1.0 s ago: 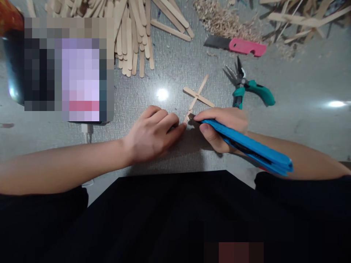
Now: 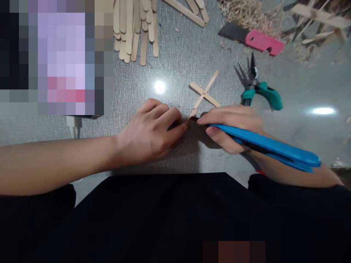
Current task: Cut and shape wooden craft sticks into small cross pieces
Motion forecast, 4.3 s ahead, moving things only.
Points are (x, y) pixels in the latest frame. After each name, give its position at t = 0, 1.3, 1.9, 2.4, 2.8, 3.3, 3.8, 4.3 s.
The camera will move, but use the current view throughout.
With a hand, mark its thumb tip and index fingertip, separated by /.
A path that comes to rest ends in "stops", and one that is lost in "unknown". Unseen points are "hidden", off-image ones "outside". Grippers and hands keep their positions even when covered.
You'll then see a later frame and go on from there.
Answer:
blue utility knife: (259, 144) (248, 138) (248, 141) (246, 141) (242, 156) (242, 158) (240, 151) (236, 165)
wooden craft stick: (190, 118) (181, 132) (181, 132) (181, 132) (178, 132) (182, 124) stops
left hand: (180, 136)/(187, 127) (57, 70)/(59, 28) (62, 69)/(67, 40) (88, 85)/(70, 47) (175, 161)/(173, 143) (170, 136)/(175, 131) (168, 137)/(177, 129) (172, 134)/(173, 132)
right hand: (203, 131)/(195, 130) (200, 132)/(194, 129) (201, 132)/(194, 130) (202, 131)/(193, 130) (207, 167)/(189, 137) (197, 142)/(192, 133) (198, 135)/(191, 131) (194, 140)/(189, 137)

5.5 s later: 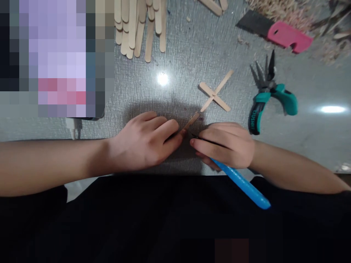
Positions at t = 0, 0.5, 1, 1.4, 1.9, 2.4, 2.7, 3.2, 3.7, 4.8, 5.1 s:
blue utility knife: (233, 174) (234, 176) (233, 175) (234, 180) (238, 178) (236, 177) (235, 177) (257, 182) hidden (221, 115) (220, 116)
left hand: (179, 135)/(170, 139) (177, 135)/(172, 137) (178, 136)/(174, 138) (179, 138)/(171, 139) (178, 139)/(174, 137) (176, 139)/(178, 135) (176, 139)/(176, 136) (175, 140)/(181, 134) (174, 140)/(182, 133) stops
right hand: (198, 150)/(192, 146) (197, 158)/(191, 146) (196, 152)/(190, 146) (193, 146)/(194, 149) (196, 155)/(192, 147) (193, 159)/(188, 146) (192, 159)/(187, 146) (211, 162)/(209, 154) unknown

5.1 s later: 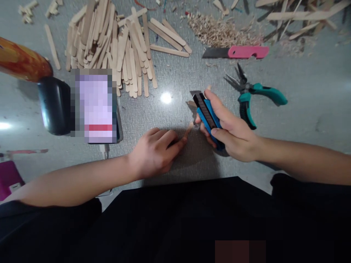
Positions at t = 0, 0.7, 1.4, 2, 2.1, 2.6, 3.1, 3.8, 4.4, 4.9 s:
blue utility knife: (209, 121) (216, 127) (204, 138) (203, 138) (203, 138) (202, 137) (199, 135) (182, 143) (173, 136) (173, 134)
left hand: (177, 147)/(184, 141) (182, 146)/(182, 143) (182, 145)/(179, 146) (183, 145)/(179, 145) (183, 145)/(179, 145) (182, 145)/(178, 147) (183, 146)/(181, 144) (179, 135)/(167, 135) (160, 111)/(149, 129) (162, 117)/(150, 129)
right hand: (208, 130)/(204, 89) (203, 133)/(202, 121) (199, 143)/(203, 143) (198, 143)/(202, 143) (197, 143)/(202, 143) (202, 144)/(204, 143) (197, 141)/(199, 141) (176, 144)/(175, 126) (186, 157)/(174, 120) (185, 148)/(170, 120)

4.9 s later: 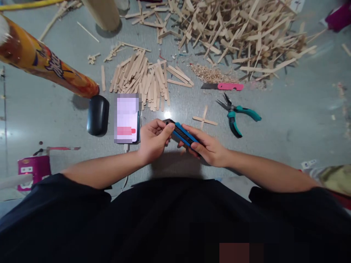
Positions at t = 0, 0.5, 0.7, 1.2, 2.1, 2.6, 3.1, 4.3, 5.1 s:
blue utility knife: (183, 135) (207, 119) (230, 106) (206, 143) (201, 141) (200, 141) (198, 141) (171, 117) (180, 109)
wooden craft stick: hidden (187, 144) (190, 140) (191, 139) (191, 139) (190, 144) (191, 141) hidden (181, 127)
left hand: (179, 121)/(166, 132) (186, 140)/(183, 143) (188, 154)/(188, 148) (184, 148)/(189, 145) (183, 148)/(187, 147) (185, 148)/(187, 150) (184, 147)/(187, 147) (185, 153)/(183, 155) (177, 131)/(175, 136)
right hand: (191, 147)/(180, 126) (200, 124)/(202, 118) (220, 105)/(221, 109) (200, 145)/(205, 150) (204, 149)/(203, 145) (197, 150)/(204, 148) (204, 149)/(202, 146) (176, 117)/(164, 113) (222, 120)/(235, 108)

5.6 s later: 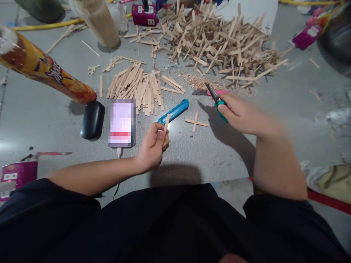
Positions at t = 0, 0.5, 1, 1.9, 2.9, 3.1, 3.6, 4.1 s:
wooden craft stick: (166, 125) (165, 124) (167, 125) (169, 125) (168, 127) (168, 127) (173, 123) (181, 110)
green-handled pliers: (218, 102) (191, 130) (191, 132) (192, 133) (191, 135) (191, 135) (196, 129) (205, 120)
black oval case: (93, 121) (93, 121) (93, 121) (93, 121) (93, 121) (93, 121) (93, 121) (103, 118)
left hand: (168, 129)/(164, 135) (162, 126)/(162, 132) (166, 130)/(166, 133) (169, 131)/(168, 132) (170, 131)/(172, 130) (171, 131)/(173, 130) (176, 138)/(172, 131) (127, 127)/(112, 102)
right hand: (218, 106)/(212, 109) (185, 137)/(182, 129) (186, 138)/(184, 130) (187, 137)/(186, 131) (185, 140)/(185, 135) (185, 141)/(184, 136) (188, 134)/(189, 130) (195, 125)/(194, 121)

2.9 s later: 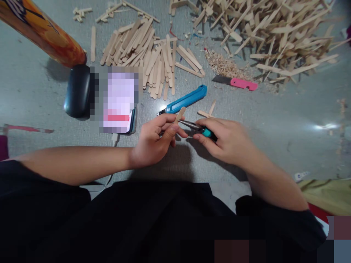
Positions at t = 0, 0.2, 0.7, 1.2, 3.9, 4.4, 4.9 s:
wooden craft stick: (179, 118) (179, 117) (185, 113) (199, 98) (185, 100) (186, 100) (181, 108)
green-handled pliers: (203, 131) (204, 131) (212, 124) (226, 115) (214, 114) (216, 114) (212, 118)
black oval case: (78, 91) (78, 91) (78, 91) (92, 92) (77, 92) stops
left hand: (183, 123)/(183, 122) (184, 123)/(184, 121) (189, 133)/(182, 123) (125, 109)/(106, 70) unknown
right hand: (194, 135)/(194, 129) (194, 136)/(193, 130) (200, 129)/(201, 124) (212, 119)/(211, 114) (204, 118)/(201, 112) (205, 117)/(202, 112) (204, 121)/(200, 117)

